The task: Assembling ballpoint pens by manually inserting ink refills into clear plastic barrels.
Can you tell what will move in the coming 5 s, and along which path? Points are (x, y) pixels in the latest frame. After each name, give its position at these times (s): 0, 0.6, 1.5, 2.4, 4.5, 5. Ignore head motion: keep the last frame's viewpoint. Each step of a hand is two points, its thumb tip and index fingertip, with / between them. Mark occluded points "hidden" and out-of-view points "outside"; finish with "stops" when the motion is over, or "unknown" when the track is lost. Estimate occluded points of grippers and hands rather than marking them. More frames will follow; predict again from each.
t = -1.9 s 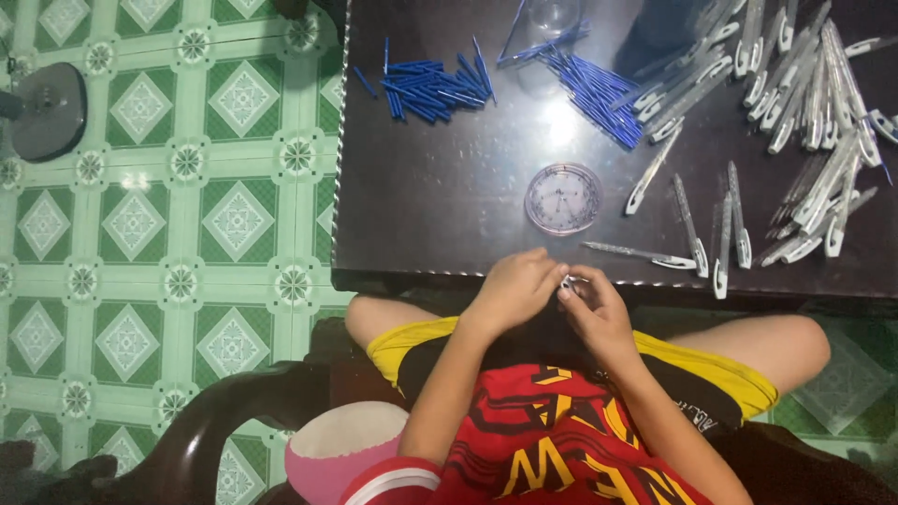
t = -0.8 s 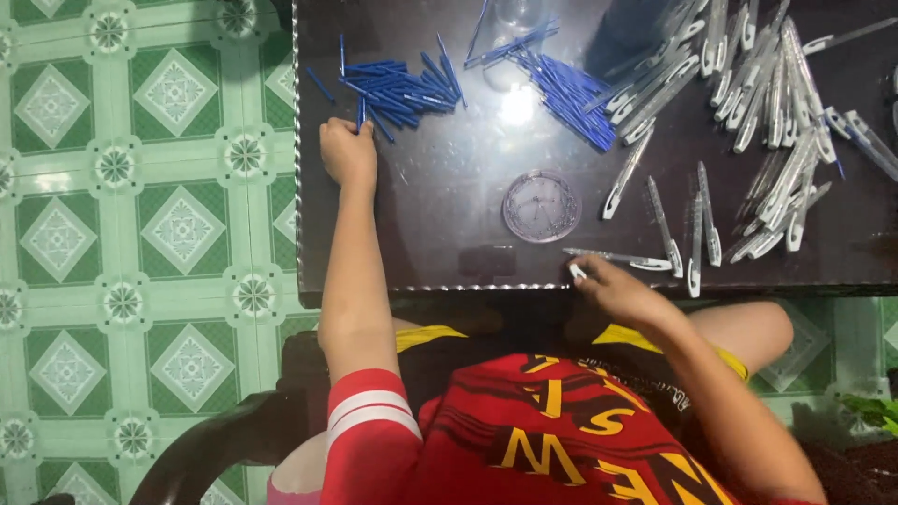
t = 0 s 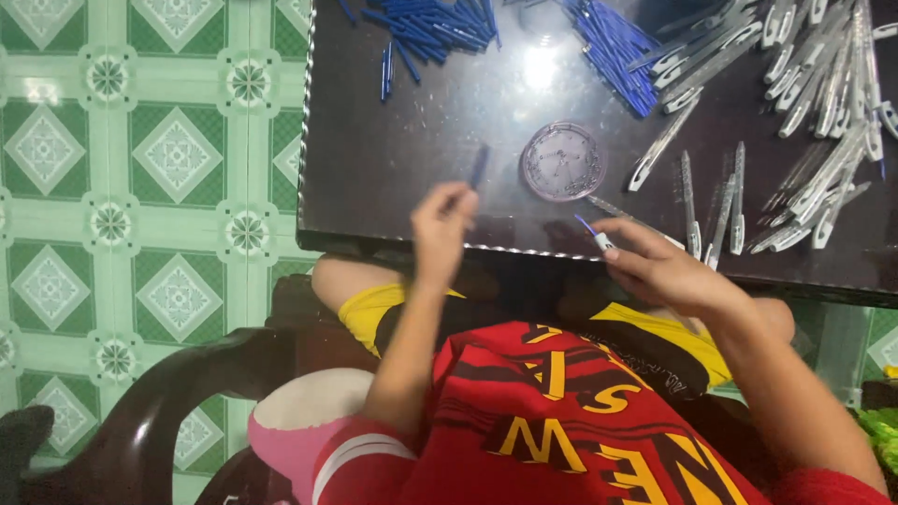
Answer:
clear pen barrel with white clip: (606, 244) (599, 262) (625, 296) hidden hidden outside
thin blue ink refill: (586, 226) (579, 239) (590, 280) (582, 308) hidden hidden
short blue plastic tube: (477, 168) (529, 209) (532, 293) (518, 325) hidden hidden
left hand: (475, 193)/(473, 190) (526, 244)/(542, 241) (508, 306)/(514, 311) (496, 323)/(481, 327) (438, 140)/(425, 126) (437, 159)/(426, 142)
right hand: (607, 255)/(588, 233) (594, 277)/(579, 237) (631, 313)/(607, 269) (641, 333)/(592, 291) unknown

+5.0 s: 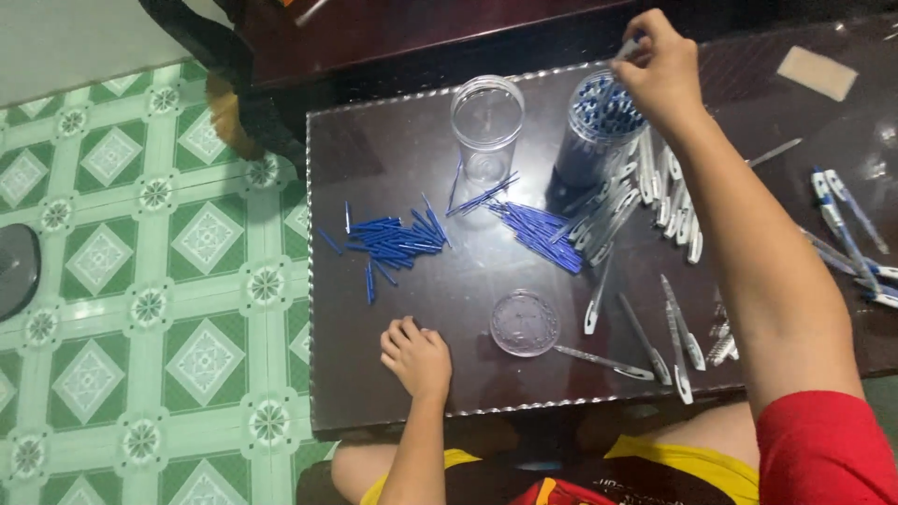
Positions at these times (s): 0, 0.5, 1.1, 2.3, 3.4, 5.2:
clear pen barrel with white clip: (626, 50) (608, 94) hidden hidden hidden hidden
right hand: (617, 69)/(627, 45) (597, 105)/(603, 92) (665, 196)/(667, 209) (635, 215)/(645, 227) (571, 153)/(592, 88) unknown

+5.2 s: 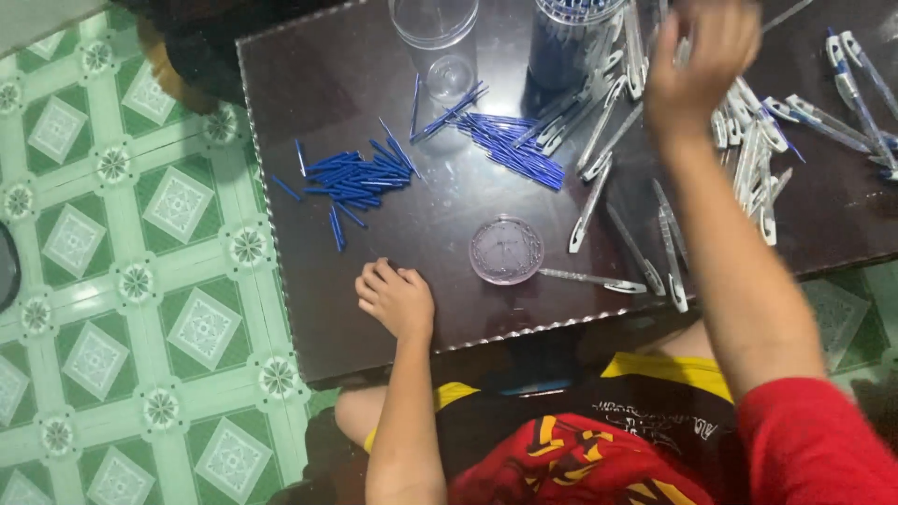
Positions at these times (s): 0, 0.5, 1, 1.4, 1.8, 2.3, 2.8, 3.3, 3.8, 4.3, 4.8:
clear pen barrel with white clip: (612, 143) (621, 128) (624, 256) (600, 288) (568, 276) (532, 297) (543, 303) (548, 299) (599, 281) (614, 280) (603, 292)
left hand: (399, 271)/(385, 261) (401, 269)/(387, 260) (475, 255)/(466, 247) (489, 244)/(489, 244) (484, 245)/(481, 245) (512, 269)/(504, 250) (525, 282)/(519, 267) (534, 279)/(534, 271) (483, 169)/(488, 160) (487, 175)/(493, 164) (481, 173)/(488, 168)

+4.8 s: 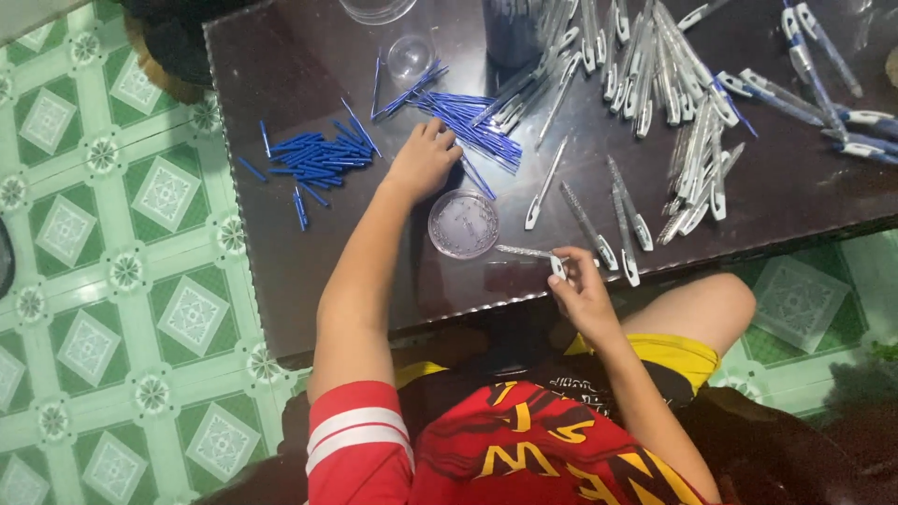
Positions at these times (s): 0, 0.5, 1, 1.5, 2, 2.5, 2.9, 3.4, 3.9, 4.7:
clear pen barrel with white clip: (558, 269) (544, 253) (494, 274) (500, 281) (493, 285) (510, 312) (531, 314) (504, 324) (487, 332) (486, 341)
thin blue ink refill: (474, 175) (438, 147) (417, 218) (430, 232) (436, 234) (479, 241) (517, 234) (477, 253) (439, 299) (439, 314)
short blue plastic tube: (299, 209) (299, 209) (299, 209) (299, 209) (299, 209) (299, 209) (313, 203) (311, 230) (356, 300) (351, 336)
left hand: (447, 157)/(455, 152) (435, 169)/(434, 168) (448, 244)/(454, 246) (458, 260)/(468, 263) (462, 264)/(471, 267) (371, 246)/(376, 244) (322, 220)/(306, 215) (309, 237)/(307, 242) (351, 305)/(345, 300) (340, 342)/(341, 335)
right hand: (550, 278)/(554, 252) (538, 262)/(540, 240) (493, 282)/(489, 256) (500, 287)/(497, 262) (492, 291)/(489, 265) (508, 297)/(505, 268) (539, 301)/(536, 268) (507, 310)/(501, 281) (490, 337)/(477, 318) (492, 348)/(475, 331)

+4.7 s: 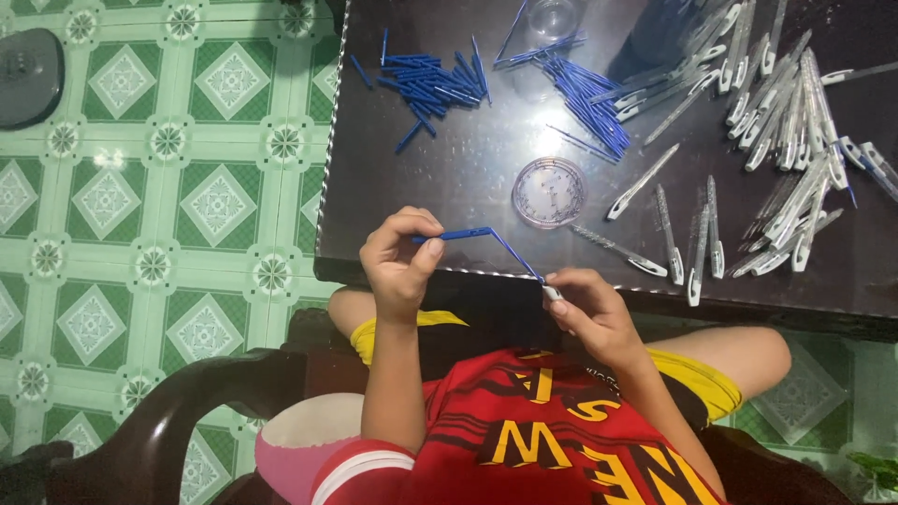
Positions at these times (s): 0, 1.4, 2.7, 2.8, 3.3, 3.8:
clear pen barrel with white clip: (554, 296) (551, 310) (568, 324) (567, 325) (566, 331) (588, 300)
short blue plastic tube: (453, 234) (513, 248) (550, 274) (550, 274) (549, 278) hidden
left hand: (438, 238)/(438, 233) (521, 251)/(526, 206) (542, 266)/(550, 255) (541, 266)/(549, 256) (545, 266)/(551, 261) (561, 244)/(562, 242)
right hand: (556, 305)/(547, 283) (547, 307)/(525, 266) (568, 316)/(558, 247) (568, 316)/(560, 246) (569, 321)/(574, 246) (575, 284)/(573, 248)

